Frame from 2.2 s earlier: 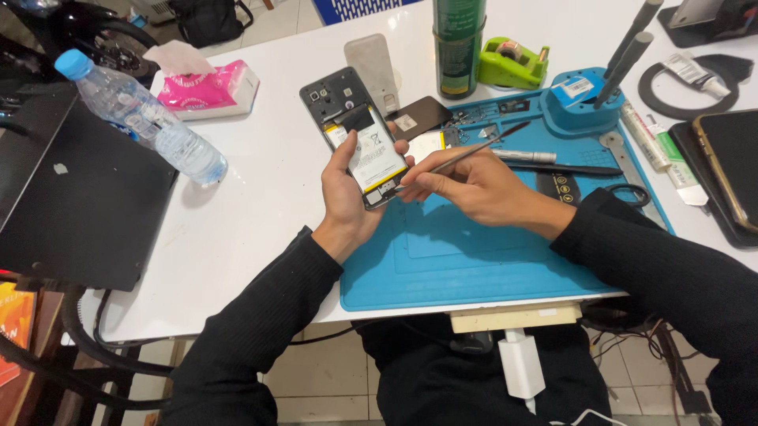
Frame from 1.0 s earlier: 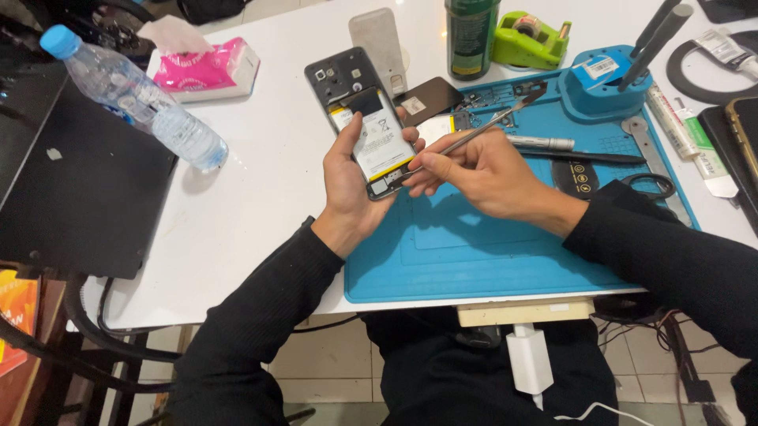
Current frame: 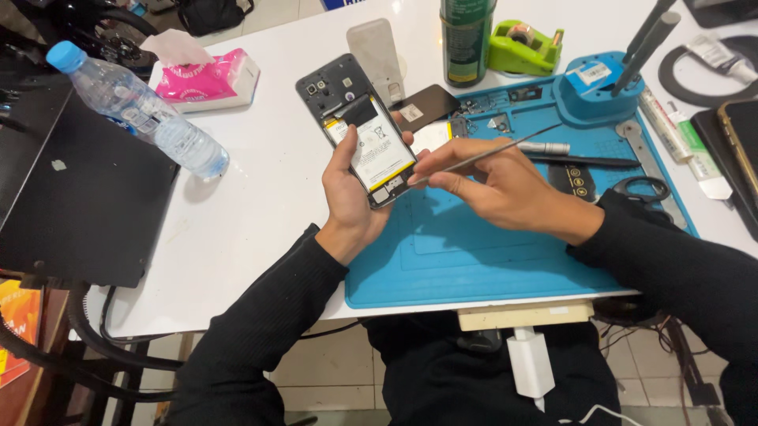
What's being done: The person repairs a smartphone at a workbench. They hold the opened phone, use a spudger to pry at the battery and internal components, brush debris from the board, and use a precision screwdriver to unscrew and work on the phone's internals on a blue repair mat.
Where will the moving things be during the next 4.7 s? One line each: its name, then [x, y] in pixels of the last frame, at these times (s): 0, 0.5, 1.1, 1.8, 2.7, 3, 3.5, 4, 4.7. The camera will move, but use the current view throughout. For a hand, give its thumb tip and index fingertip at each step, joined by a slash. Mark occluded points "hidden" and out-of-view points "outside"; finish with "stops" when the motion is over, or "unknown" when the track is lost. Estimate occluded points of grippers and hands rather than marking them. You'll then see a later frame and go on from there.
opened smartphone with blue-edged frame: [356, 130] [368, 132] [341, 135] [333, 120] [350, 102] [379, 108] [396, 112] [435, 127] [414, 140]
black phone back cover with sticker: [420, 109] [420, 109] [420, 109] [420, 109] [420, 109] [420, 109] [420, 109] [420, 109] [386, 118]
thin metal spudger: [486, 154] [480, 171] [480, 183] [479, 143] [509, 95] [434, 113] [441, 111] [466, 79] [435, 101]
left hand: [348, 129]/[393, 114] [355, 128]/[397, 113] [334, 139]/[362, 112] [327, 124]/[362, 98] [328, 98]/[369, 77] [358, 111]/[389, 82] [378, 125]/[389, 96] [389, 125]/[372, 88] [401, 178]/[369, 117]
right hand: [432, 180]/[417, 173] [435, 193]/[416, 186] [436, 192]/[426, 181] [438, 146]/[424, 155] [492, 90]/[484, 117] [426, 133]/[442, 128] [438, 129]/[439, 135] [459, 94]/[466, 99] [416, 107]/[421, 103]

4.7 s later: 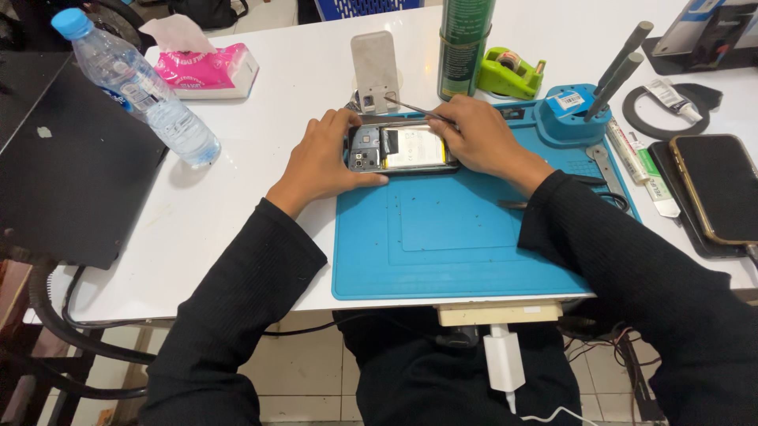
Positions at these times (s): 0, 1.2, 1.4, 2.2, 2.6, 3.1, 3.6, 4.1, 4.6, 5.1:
opened smartphone with blue-edged frame: [403, 148] [440, 104] [437, 117] [415, 140] [414, 153] [389, 114] [365, 76] hidden hidden hidden
opened black smartphone with white battery: [429, 156] [429, 156] [429, 156] [429, 156] [429, 156] [393, 155] [402, 159] [410, 155] [513, 155] [461, 125]
black phone back cover with sticker: [385, 118] [396, 134] [359, 98] [409, 122] [416, 122] [357, 93] [364, 102] [382, 97] [411, 128] [398, 138]
thin metal spudger: [426, 112] [464, 104] [465, 113] hidden hidden [424, 151] [430, 158] [430, 154] [546, 159] [494, 137]
left hand: [387, 185]/[360, 123] [374, 146]/[386, 114] [323, 94]/[348, 63] [356, 151]/[395, 93] [383, 156]/[401, 90] [337, 112]/[342, 44] [349, 116]/[348, 62] [390, 111]/[369, 64] [408, 154]/[386, 90] [377, 132]/[402, 80]
right hand: [408, 116]/[413, 113] [443, 135]/[465, 71] [446, 146]/[454, 83] [418, 152]/[441, 112] [392, 173]/[396, 112] [399, 180]/[411, 109] [408, 185]/[421, 121] [417, 182]/[434, 114] [540, 197]/[579, 138] [482, 180]/[512, 116]

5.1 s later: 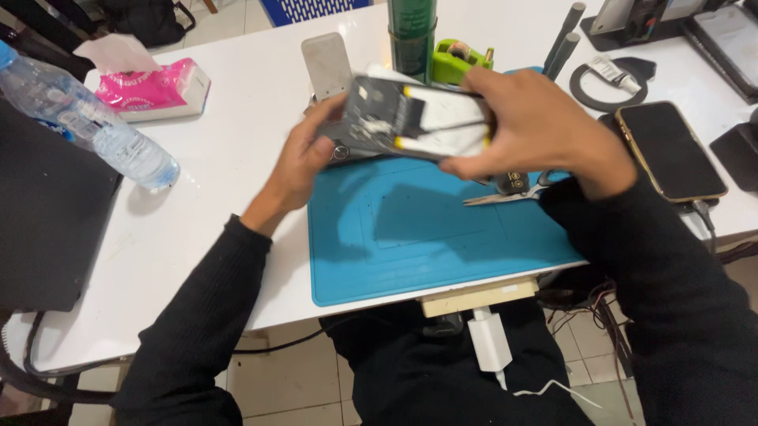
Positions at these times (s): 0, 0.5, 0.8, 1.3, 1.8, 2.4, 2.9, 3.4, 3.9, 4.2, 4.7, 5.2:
opened black smartphone with white battery: [419, 118] [313, 216] [296, 240] [298, 245] [298, 248] [294, 249] [292, 252] [290, 253] [287, 248] [280, 253] [276, 262] [286, 262]
thin metal spudger: [456, 127] [445, 188] [476, 246] [485, 237] [475, 268] [459, 222] [454, 233] [448, 237] [397, 199] [353, 195] [380, 255] [398, 261]
left hand: [340, 135]/[359, 81] [302, 219]/[315, 201] [291, 235]/[284, 211] [278, 235]/[278, 207] [273, 240]/[274, 210] [268, 241]/[273, 214] [263, 243]/[270, 217] [260, 243]/[269, 215] [258, 239]/[265, 210] [249, 243]/[262, 212] [215, 274]/[238, 234] [222, 276]/[251, 227]
right hand: [449, 170]/[470, 105] [455, 235]/[463, 209] [487, 256]/[475, 242] [504, 236]/[493, 225] [480, 247]/[481, 236] [467, 235]/[456, 212] [465, 229]/[461, 219] [472, 224]/[463, 211] [413, 188]/[413, 176] [366, 189]/[366, 179] [410, 249]/[395, 239] [438, 263]/[427, 251]

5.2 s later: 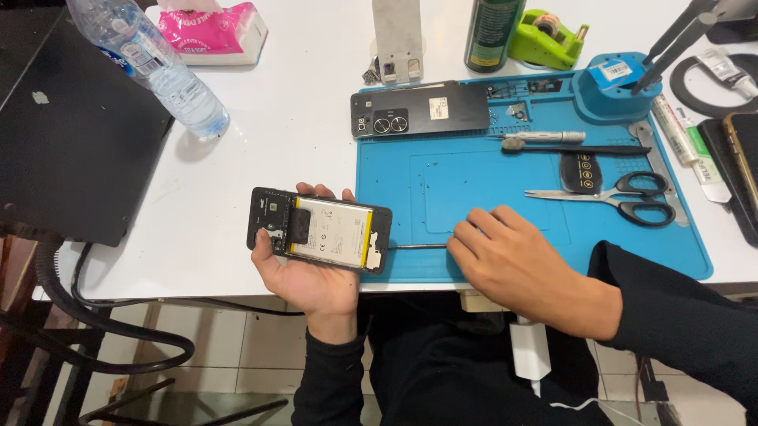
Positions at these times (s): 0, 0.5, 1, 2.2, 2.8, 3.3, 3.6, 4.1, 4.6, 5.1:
opened black smartphone with white battery: [320, 230] [322, 230] [330, 240] [348, 248] [352, 249] [357, 246] [416, 237] [431, 243] [443, 240] [446, 234]
thin metal spudger: [432, 246] [432, 207] [441, 227] [403, 211] [368, 179] [395, 134] [415, 194] [440, 210] [535, 106] [550, 118]
left hand: [258, 234]/[290, 189] [262, 235]/[292, 191] [284, 236]/[307, 207] [299, 237]/[333, 204] [304, 240]/[334, 205] [276, 250]/[321, 204] [323, 227]/[347, 182] [406, 280]/[394, 210] [427, 272]/[405, 210] [445, 192]/[457, 176]
right hand: [475, 255]/[465, 241] [465, 223]/[472, 217] [464, 240]/[469, 229] [423, 217]/[426, 208] [384, 189]/[384, 182] [410, 167]/[435, 155] [452, 276]/[449, 221] [455, 279]/[465, 221] [551, 120]/[570, 114] [524, 137]/[530, 132]

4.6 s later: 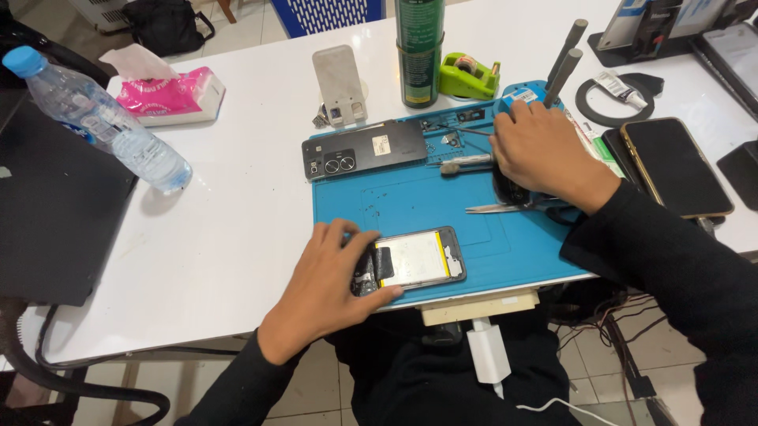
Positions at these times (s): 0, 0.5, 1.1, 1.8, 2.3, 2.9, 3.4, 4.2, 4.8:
thin metal spudger: [469, 131] [482, 141] stops
silver precision screwdriver: [474, 160] [469, 157] [523, 139] [505, 194] [507, 196] [506, 193] [509, 192] [498, 187] [466, 196]
left hand: [398, 295]/[372, 238] [407, 216]/[416, 200] [420, 201]/[419, 197] [432, 199]/[435, 205] [434, 193]/[438, 215] [433, 196]/[437, 216] [434, 197]/[438, 217] [444, 220]/[452, 220] [446, 221]/[451, 222]
right hand: [495, 141]/[511, 134] [473, 159]/[479, 153] [506, 148]/[519, 132] [524, 194]/[566, 168] [521, 211]/[567, 194] [511, 205]/[554, 184] [514, 205]/[556, 182] [481, 199]/[525, 172] [468, 206]/[485, 182]

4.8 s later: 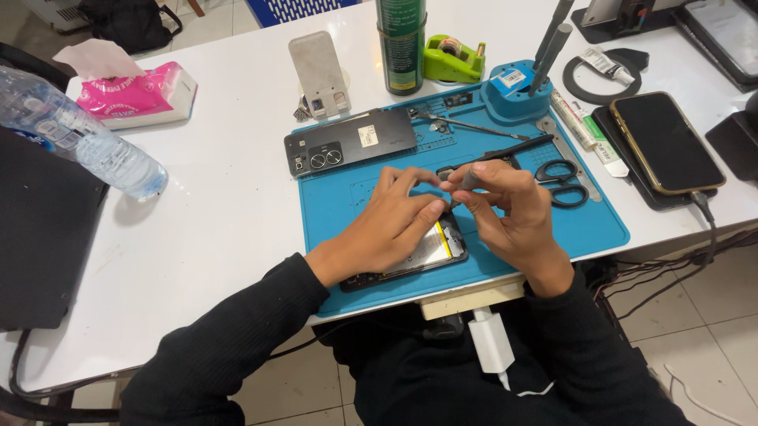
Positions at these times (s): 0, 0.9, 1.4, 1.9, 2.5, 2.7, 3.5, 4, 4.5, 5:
silver precision screwdriver: [467, 186] [469, 182] [487, 180] [496, 182] [496, 182] [505, 181] [499, 185] [479, 195] [466, 200] [479, 201]
left hand: [439, 211]/[443, 212] [354, 191]/[354, 183] [402, 175]/[393, 179] [430, 186]/[431, 204] [435, 198]/[437, 202] [434, 198]/[435, 206] [434, 195]/[436, 206] [444, 232]/[450, 228] [414, 186]/[422, 187] [358, 185]/[363, 180]
right hand: [460, 194]/[477, 169] [464, 199]/[475, 169] [475, 188]/[518, 163] [491, 187]/[546, 180] [486, 190]/[538, 177] [499, 185]/[555, 171] [492, 190]/[545, 175] [475, 207]/[494, 177] [457, 214]/[471, 182] [474, 225]/[486, 190]

